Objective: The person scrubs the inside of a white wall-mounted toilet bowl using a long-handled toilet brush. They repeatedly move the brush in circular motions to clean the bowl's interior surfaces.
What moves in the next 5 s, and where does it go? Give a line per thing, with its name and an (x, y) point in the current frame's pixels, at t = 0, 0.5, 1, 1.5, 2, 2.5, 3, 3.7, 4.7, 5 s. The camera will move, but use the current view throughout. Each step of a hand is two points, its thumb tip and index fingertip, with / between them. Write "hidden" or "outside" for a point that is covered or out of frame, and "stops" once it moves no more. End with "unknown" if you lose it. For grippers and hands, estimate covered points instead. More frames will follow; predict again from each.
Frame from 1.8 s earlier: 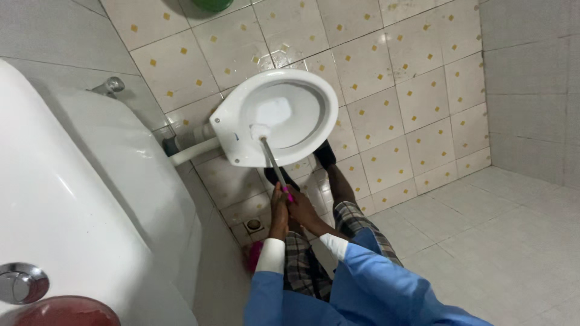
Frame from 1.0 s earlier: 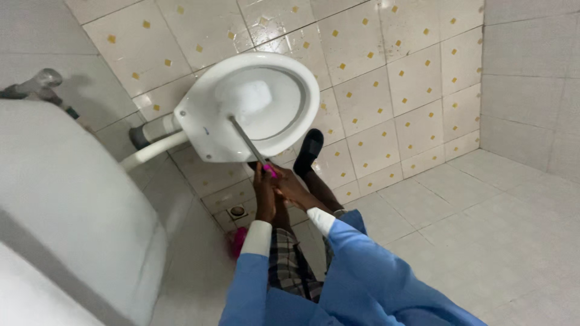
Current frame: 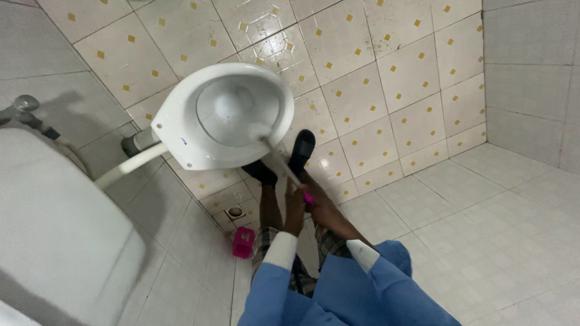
toilet brush with pink grip: (283, 164) (296, 161) (306, 150) (308, 147) (312, 145) (310, 141) (304, 131) (306, 105) (311, 97) (284, 86)
left hand: (302, 188)/(292, 177) (314, 186)/(301, 175) (324, 172)/(321, 173) (329, 168)/(313, 157) (335, 167)/(318, 158) (337, 163)/(319, 154) (331, 150)/(313, 142) (339, 110)/(320, 114) (347, 93)/(327, 97) (323, 80)/(307, 88)
right hand: (313, 207)/(299, 188) (323, 208)/(316, 194) (337, 189)/(330, 173) (342, 181)/(337, 168) (347, 181)/(336, 164) (345, 174)/(338, 161) (341, 163)/(333, 150) (354, 124)/(342, 111) (367, 97)/(351, 91) (336, 86)/(321, 81)

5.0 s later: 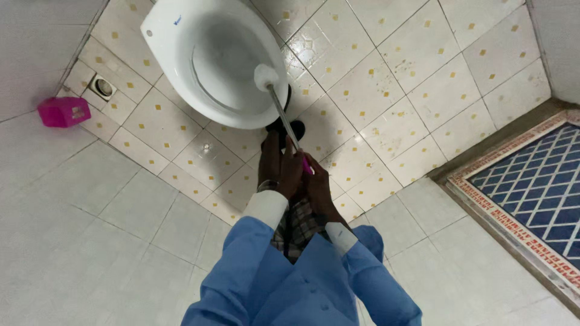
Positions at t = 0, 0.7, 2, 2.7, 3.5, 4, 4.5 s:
toilet brush with pink grip: (285, 122) (280, 117) (285, 76) (272, 59) (278, 72) (275, 67) (253, 51)
left hand: (300, 152)/(288, 139) (301, 143)/(287, 133) (314, 101)/(297, 96) (298, 74)/(286, 68) (312, 76)/(295, 76) (313, 66)/(303, 71) (296, 38)/(290, 40)
right hand: (303, 171)/(301, 155) (299, 160)/(298, 144) (325, 114)/(312, 95) (316, 90)/(308, 73) (319, 91)/(308, 79) (314, 84)/(297, 71) (279, 63)/(270, 56)

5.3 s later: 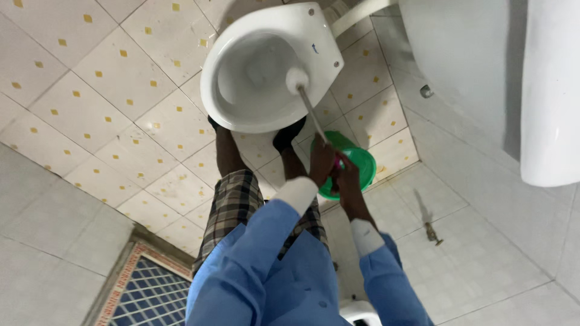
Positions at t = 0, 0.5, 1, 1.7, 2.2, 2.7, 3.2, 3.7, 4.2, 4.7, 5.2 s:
toilet brush with pink grip: (315, 121) (319, 125) (301, 89) (285, 115) (281, 87) (276, 124) (252, 124) (267, 97) (263, 102) (259, 98) (263, 96)
left hand: (328, 143)/(318, 133) (333, 144)/(321, 132) (330, 112)/(313, 102) (321, 134)/(309, 121) (303, 108)/(297, 92) (304, 154)/(292, 140) (294, 134)/(283, 120) (276, 125)/(272, 117) (282, 132)/(280, 124) (274, 114)/(271, 108) (270, 120)/(271, 116)
right hand: (332, 169)/(332, 150) (338, 172)/(337, 154) (332, 132)/(323, 118) (316, 139)/(310, 129) (300, 99)/(302, 91) (305, 130)/(303, 121) (280, 146)/(277, 151) (272, 120)/(271, 122) (280, 128)/(278, 122) (271, 113)/(271, 126) (272, 107)/(268, 111)

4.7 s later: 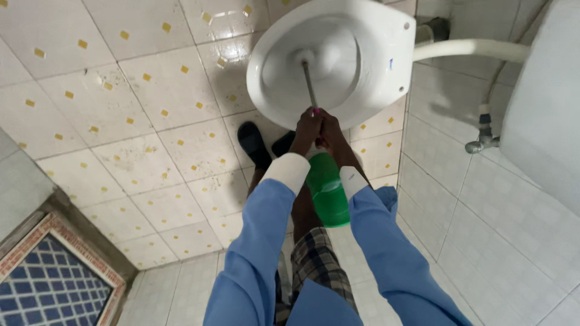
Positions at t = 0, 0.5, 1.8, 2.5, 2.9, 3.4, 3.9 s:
toilet brush with pink grip: (310, 89) (317, 89) (314, 93) (333, 90) (347, 102) (346, 91) (364, 98)
left hand: (317, 113)/(311, 105) (313, 117)/(311, 114) (318, 115)/(312, 110) (335, 105)/(329, 100) (354, 130)/(350, 126) (352, 104)/(346, 110) (367, 119)/(356, 112)
right hand: (320, 110)/(315, 124) (325, 104)/(318, 106) (327, 118)/(318, 119) (343, 102)/(334, 105) (359, 126)/(357, 130) (357, 106)/(354, 109) (378, 123)/(371, 119)

